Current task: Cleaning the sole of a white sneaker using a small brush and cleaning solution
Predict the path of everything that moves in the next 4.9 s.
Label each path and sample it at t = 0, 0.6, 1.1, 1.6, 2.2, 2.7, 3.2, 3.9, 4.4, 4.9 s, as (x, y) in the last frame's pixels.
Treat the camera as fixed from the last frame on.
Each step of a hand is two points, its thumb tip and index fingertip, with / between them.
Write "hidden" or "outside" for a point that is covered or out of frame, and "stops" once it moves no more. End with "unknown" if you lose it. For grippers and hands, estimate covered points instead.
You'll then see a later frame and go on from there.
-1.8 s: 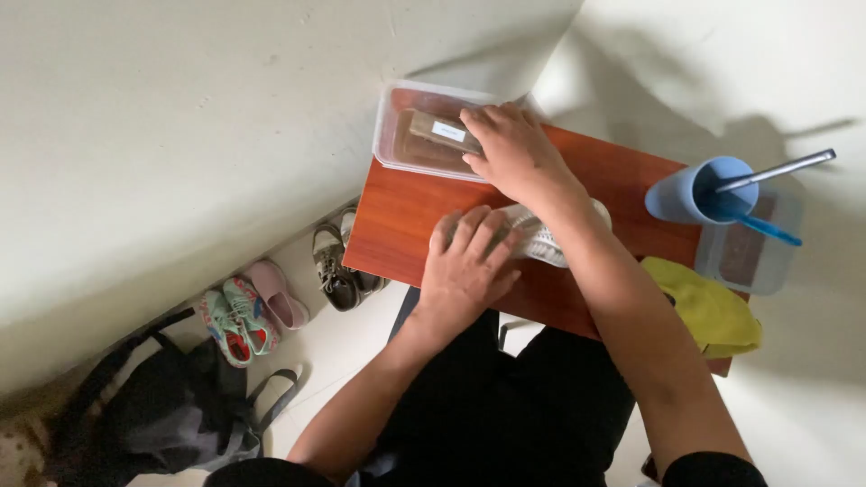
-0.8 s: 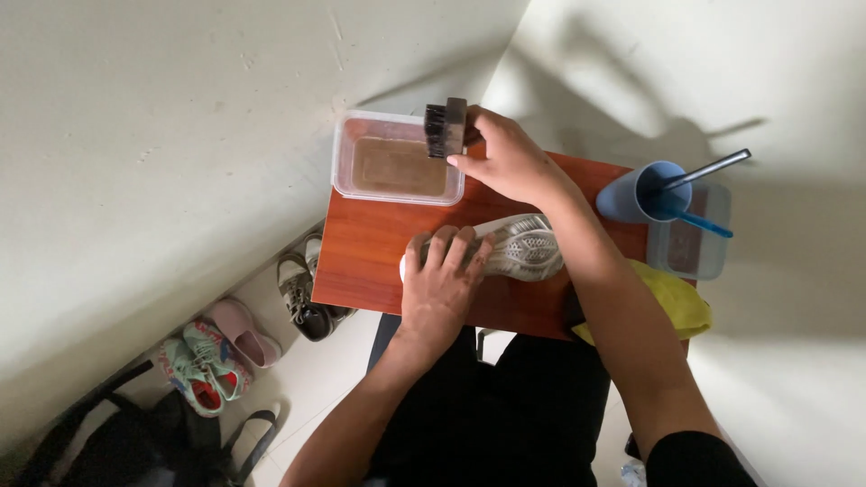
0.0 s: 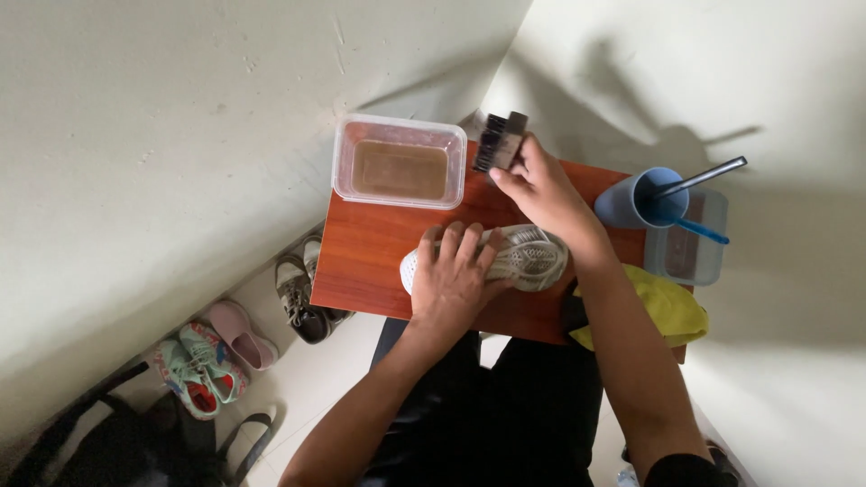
small wooden brush with black bristles: (502, 142) (556, 243) (530, 268) (530, 275) (527, 294) (527, 264) (530, 245) (525, 246) (532, 295) (528, 246)
right hand: (492, 178)/(500, 151) (549, 259)/(570, 223) (524, 282)/(541, 248) (521, 290)/(537, 258) (519, 311)/(536, 279) (517, 274)/(537, 242) (522, 256)/(543, 225) (515, 258)/(536, 225) (523, 308)/(543, 275) (520, 263)/(540, 227)

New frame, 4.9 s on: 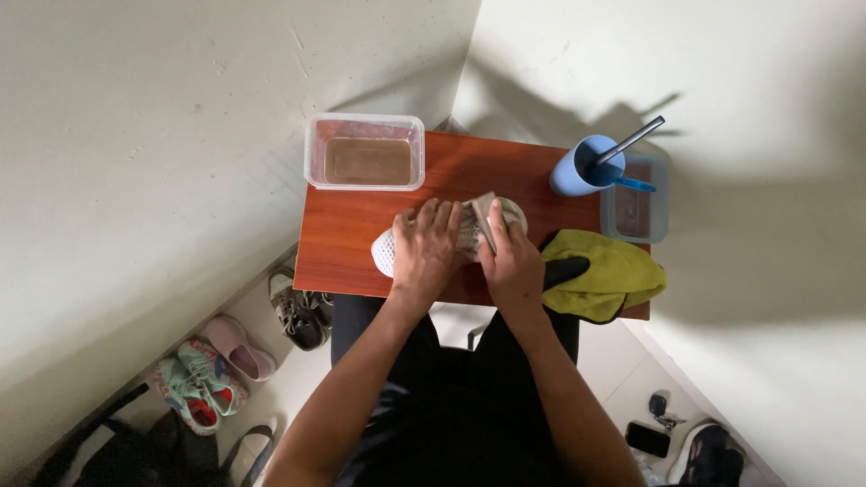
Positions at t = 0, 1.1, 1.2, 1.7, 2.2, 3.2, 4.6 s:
small wooden brush with black bristles: (487, 219) (492, 272) (493, 271) (483, 204) (497, 243) (498, 197) (518, 251)
left hand: (467, 264)/(457, 205) (470, 266)/(456, 207) (468, 266)/(455, 207) (465, 248)/(453, 207) (467, 265)/(456, 209) (469, 263)/(457, 208) (460, 258)/(480, 219)
right hand: (482, 236)/(496, 200) (487, 285)/(500, 252) (489, 285)/(493, 266) (477, 222)/(492, 185) (489, 254)/(508, 222) (490, 213)/(509, 179) (511, 260)/(534, 228)

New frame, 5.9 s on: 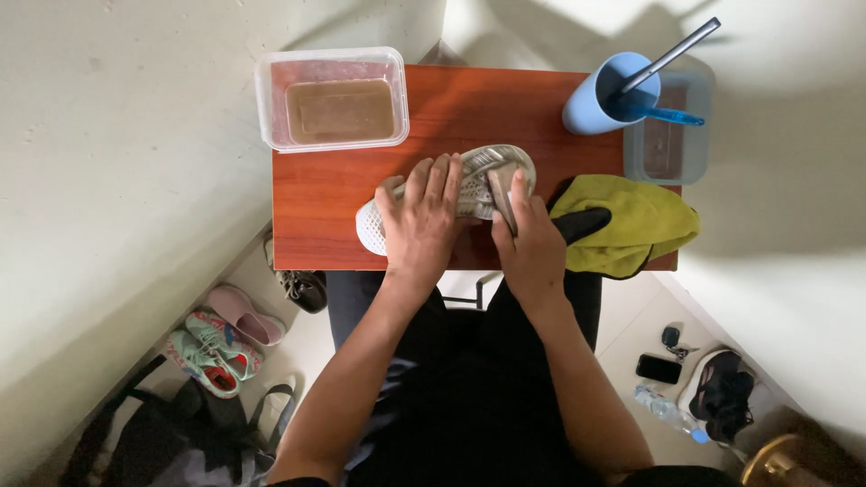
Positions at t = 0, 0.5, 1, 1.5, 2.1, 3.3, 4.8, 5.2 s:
small wooden brush with black bristles: (506, 196) (509, 167) (495, 232) (512, 181) (528, 150) (505, 211) (495, 205) (510, 161)
left hand: (463, 204)/(452, 158) (467, 225)/(453, 162) (453, 198)/(449, 163) (466, 218)/(447, 156) (474, 222)/(449, 160) (469, 216)/(448, 160) (460, 208)/(454, 157) (472, 218)/(451, 154)
right hand: (499, 212)/(517, 171) (498, 185)/(523, 146) (487, 247)/(507, 210) (498, 200)/(525, 160) (515, 169)/(545, 129) (497, 227)/(518, 186) (485, 220)/(507, 179) (495, 180)/(523, 139)

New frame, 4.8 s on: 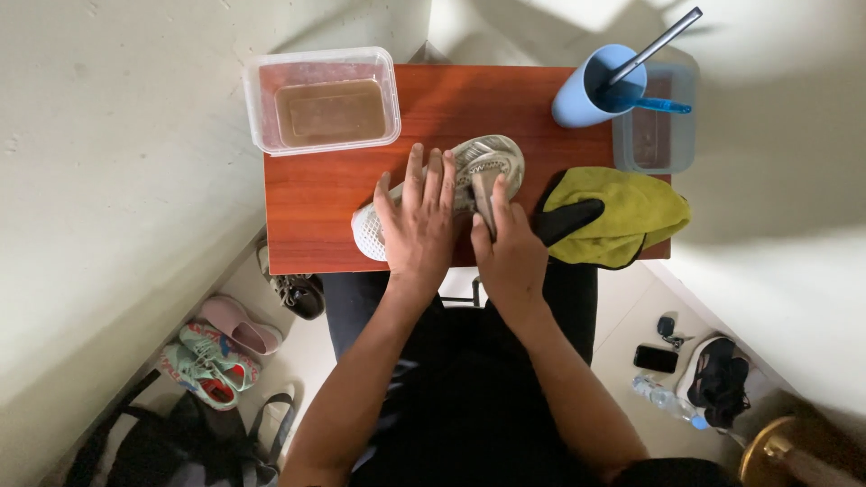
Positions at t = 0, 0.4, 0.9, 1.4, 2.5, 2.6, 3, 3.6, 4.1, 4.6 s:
small wooden brush with black bristles: (489, 202) (502, 157) (490, 187) (499, 179) (513, 196) (509, 184) (459, 138) (521, 183) (484, 144) (527, 190)
left hand: (454, 207)/(446, 155) (466, 216)/(443, 153) (458, 212)/(447, 158) (468, 217)/(445, 151) stops
right hand: (479, 217)/(500, 175) (488, 176)/(514, 135) (485, 207)/(497, 164) (498, 201)/(503, 158) (512, 217)/(519, 174) (506, 203)/(513, 160) (464, 160)/(458, 116) (517, 202)/(528, 160) (481, 168)/(483, 122) (523, 210)/(532, 169)

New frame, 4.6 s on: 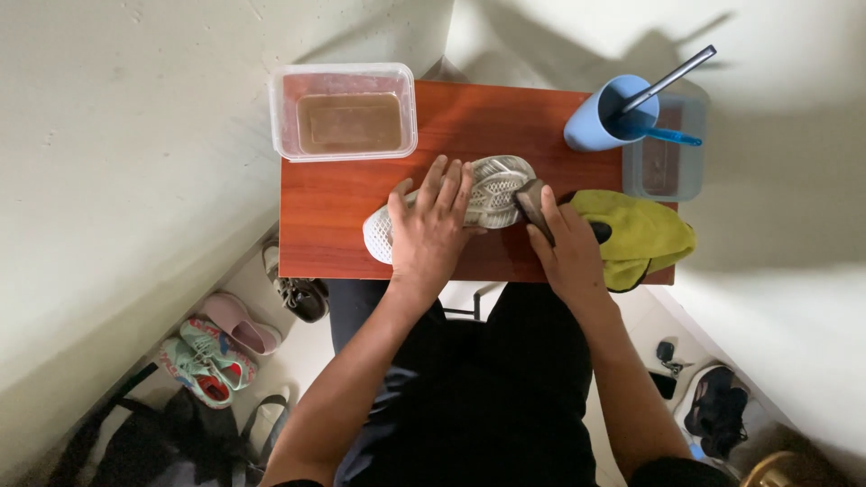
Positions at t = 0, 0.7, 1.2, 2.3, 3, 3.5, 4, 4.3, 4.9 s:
small wooden brush with black bristles: (537, 208) (523, 184) (519, 182) (540, 221) (529, 229) (503, 178) (530, 237) (505, 180) (525, 197)
left hand: (478, 235)/(466, 168) (479, 233)/(468, 171) (478, 235)/(472, 173) (473, 224)/(469, 175) (471, 191)/(458, 173) (474, 202)/(461, 180) stops
right hand: (532, 227)/(543, 187) (514, 204)/(526, 160) (514, 200)/(523, 157) (536, 235)/(556, 195) (523, 245)/(543, 207) (495, 199)/(517, 157) (523, 252)/(544, 215) (496, 198)/(518, 158) (511, 211)/(539, 174)

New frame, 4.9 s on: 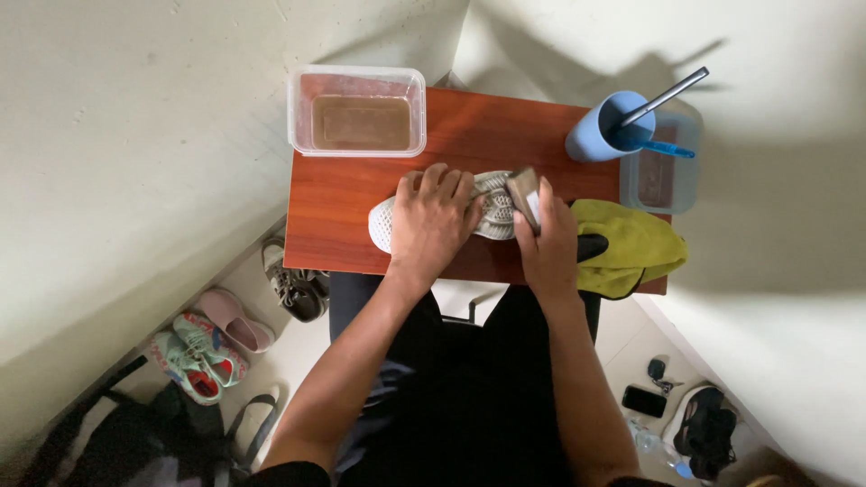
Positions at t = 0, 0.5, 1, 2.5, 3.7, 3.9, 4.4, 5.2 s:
small wooden brush with black bristles: (528, 199) (540, 228) (540, 227) (528, 215) (500, 164) (519, 193) (516, 190) (530, 194)
left hand: (483, 198)/(465, 182) (481, 194)/(466, 179) (480, 197)/(465, 178) (483, 196)/(465, 176) (489, 239)/(466, 173) stops
right hand: (514, 213)/(542, 177) (533, 243)/(556, 210) (530, 236)/(555, 213) (533, 234)/(540, 201) (495, 180)/(518, 143) (512, 210)/(535, 171) (511, 204)/(532, 166) (526, 208)/(547, 173)

